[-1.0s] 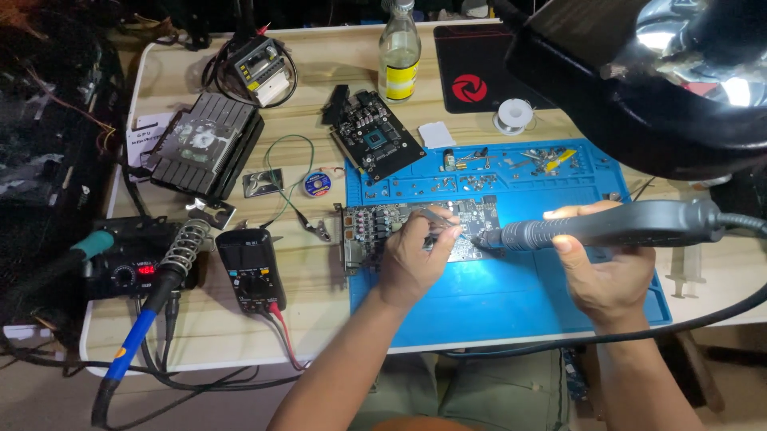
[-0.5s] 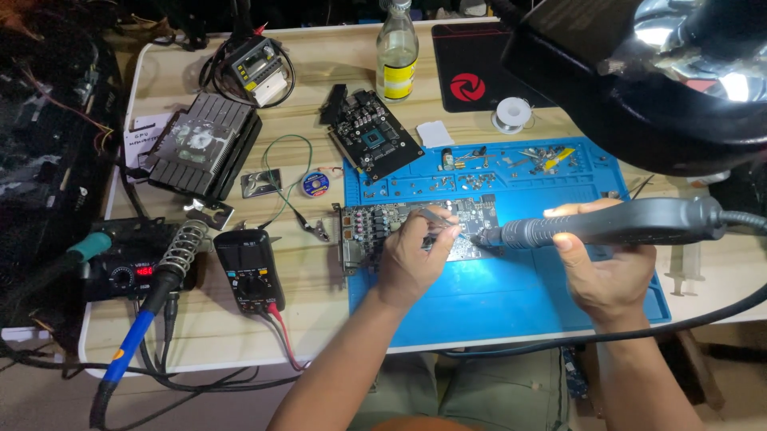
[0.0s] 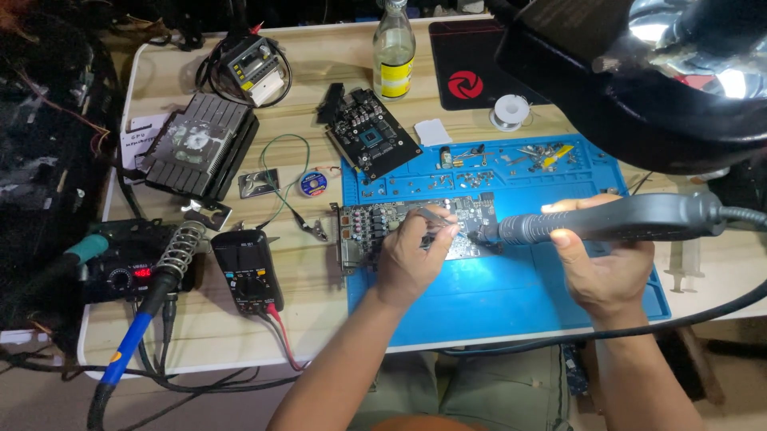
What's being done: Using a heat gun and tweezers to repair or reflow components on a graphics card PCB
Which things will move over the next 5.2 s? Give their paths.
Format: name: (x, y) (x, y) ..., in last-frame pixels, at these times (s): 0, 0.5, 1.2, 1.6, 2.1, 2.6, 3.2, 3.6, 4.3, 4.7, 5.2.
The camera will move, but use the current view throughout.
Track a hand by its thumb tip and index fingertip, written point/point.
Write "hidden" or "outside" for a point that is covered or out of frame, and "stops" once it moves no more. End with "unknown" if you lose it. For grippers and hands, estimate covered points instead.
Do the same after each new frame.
left hand: (452, 229)/(444, 216) (452, 229)/(444, 218) (451, 227)/(443, 216) (453, 228)/(443, 220) (453, 229)/(449, 219) (454, 231)/(444, 233) (456, 234)/(450, 226) (456, 233)/(451, 224) (458, 234)/(449, 229) stops

